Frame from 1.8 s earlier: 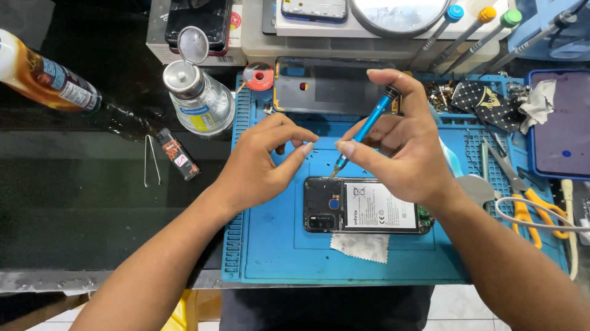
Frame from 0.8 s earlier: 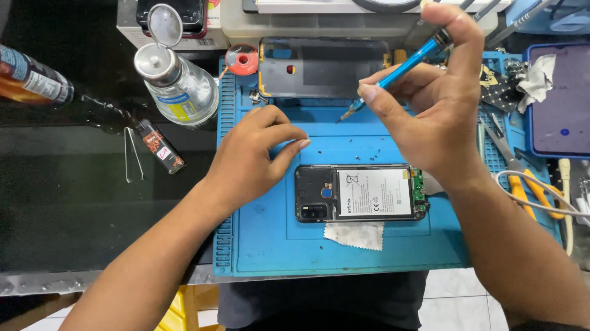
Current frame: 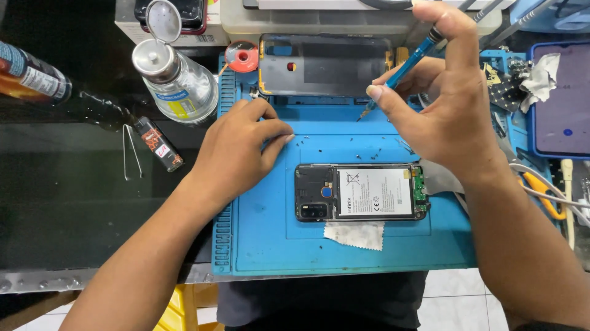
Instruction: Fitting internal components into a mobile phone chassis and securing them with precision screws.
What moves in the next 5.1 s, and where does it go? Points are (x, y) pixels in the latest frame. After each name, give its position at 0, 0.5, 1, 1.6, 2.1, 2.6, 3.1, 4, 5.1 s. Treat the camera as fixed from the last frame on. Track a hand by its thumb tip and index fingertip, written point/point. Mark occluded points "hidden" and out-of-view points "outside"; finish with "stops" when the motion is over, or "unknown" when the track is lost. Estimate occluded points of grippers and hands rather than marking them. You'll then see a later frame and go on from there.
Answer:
blue precision screwdriver: (400, 74) (437, 86) (474, 142) (497, 149) (543, 133) (454, 176) (469, 165) (474, 152) (468, 154)
thin grey metal pry sheet: (439, 179) (439, 179) (453, 178) (467, 184) (483, 155) (492, 154) stops
black plastic phone speaker cover: hidden hidden hidden (422, 170) (422, 170) (427, 179) (440, 181) (445, 182) (452, 184)
left hand: (287, 137)/(286, 134) (293, 140)/(289, 136) (295, 143)/(295, 139) (296, 141)/(295, 138) (298, 144)/(299, 140) (310, 156)/(310, 153) (355, 196)/(362, 205) (388, 212)/(407, 208) (348, 115)/(348, 128)
right hand: (371, 90)/(414, 20) (428, 101)/(409, 82) (462, 153)/(462, 130) (479, 162)/(474, 161) (506, 136)/(508, 121) (430, 203)/(426, 159) (442, 175)/(445, 175) (461, 162)/(449, 153) (457, 162)/(452, 155)

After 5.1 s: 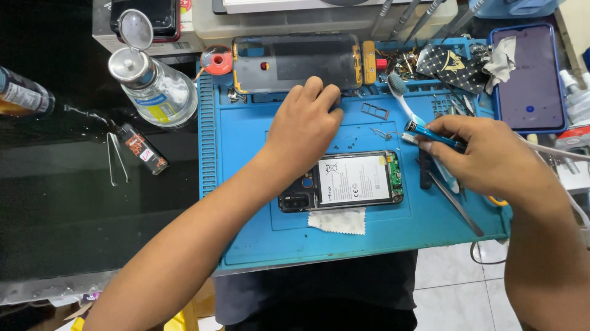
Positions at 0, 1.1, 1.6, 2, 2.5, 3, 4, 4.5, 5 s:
blue precision screwdriver: (437, 137) (294, 92) (290, 97) (298, 118) (294, 141) (297, 141) (289, 174) stops
black plastic phone speaker cover: (425, 166) (398, 163) stops
tiny black screw: hidden (274, 137) (270, 140) (274, 162) (281, 187) (288, 186) hidden hidden hidden
left hand: (322, 109)/(324, 121) (256, 93)/(258, 85) (248, 86)/(251, 83) (247, 86)/(249, 81) (249, 87)/(251, 83) (250, 88)/(251, 86) stops
right hand: (427, 145)/(423, 140) (281, 110)/(301, 37) (278, 117)/(292, 50) (289, 136)/(298, 64) (290, 160)/(282, 91) (293, 159)/(282, 96) (295, 191)/(270, 157) (288, 195)/(267, 172) (282, 195)/(269, 166)

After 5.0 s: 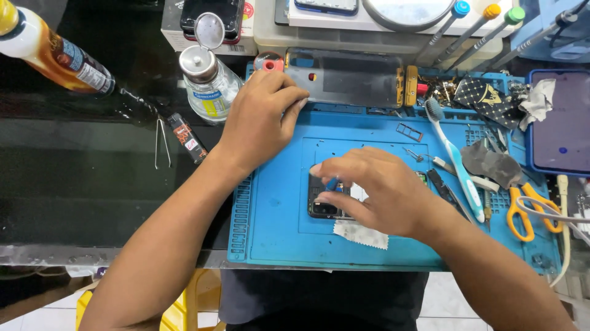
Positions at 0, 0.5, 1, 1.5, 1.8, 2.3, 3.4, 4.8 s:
blue precision screwdriver: (331, 184) (336, 176) (334, 176) (331, 180) (330, 183) (358, 119) (340, 148) (330, 163)
tiny black screw: (317, 145) (317, 145) (317, 145) (317, 145) (317, 145) (317, 145) (316, 190) (311, 209)
right hand: (321, 200)/(317, 172) (316, 195)/(329, 160) (320, 202)/(324, 164) (322, 202)/(319, 168) (319, 201)/(314, 172) (341, 134)/(370, 90) (335, 160)/(340, 100) (330, 179)/(317, 125)

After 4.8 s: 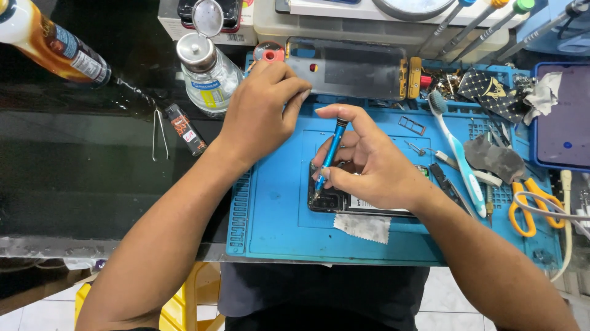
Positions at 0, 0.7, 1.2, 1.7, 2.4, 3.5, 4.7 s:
blue precision screwdriver: (330, 156) (319, 181) (316, 192) (316, 193) (316, 189) (313, 193) (314, 194)
right hand: (330, 173)/(318, 117) (310, 210)/(308, 156) (311, 209)/(300, 177) (305, 211)/(305, 181) (304, 214)/(305, 175) (314, 211)/(298, 181) (303, 214)/(301, 184)

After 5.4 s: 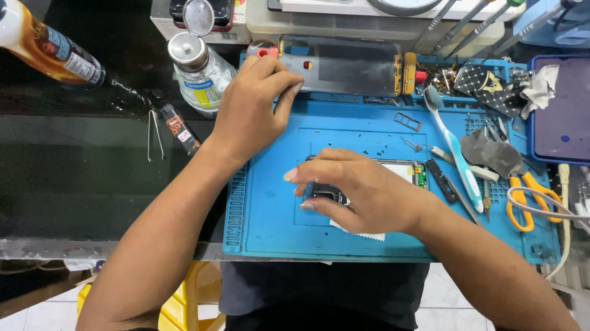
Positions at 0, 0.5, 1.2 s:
blue precision screwdriver: (308, 189) (393, 108) (357, 99)
left hand: (296, 83)/(297, 84) (315, 130)/(319, 94) (307, 114)/(312, 100)
right hand: (305, 206)/(289, 178) (360, 125)/(423, 54) (334, 119)/(369, 71)

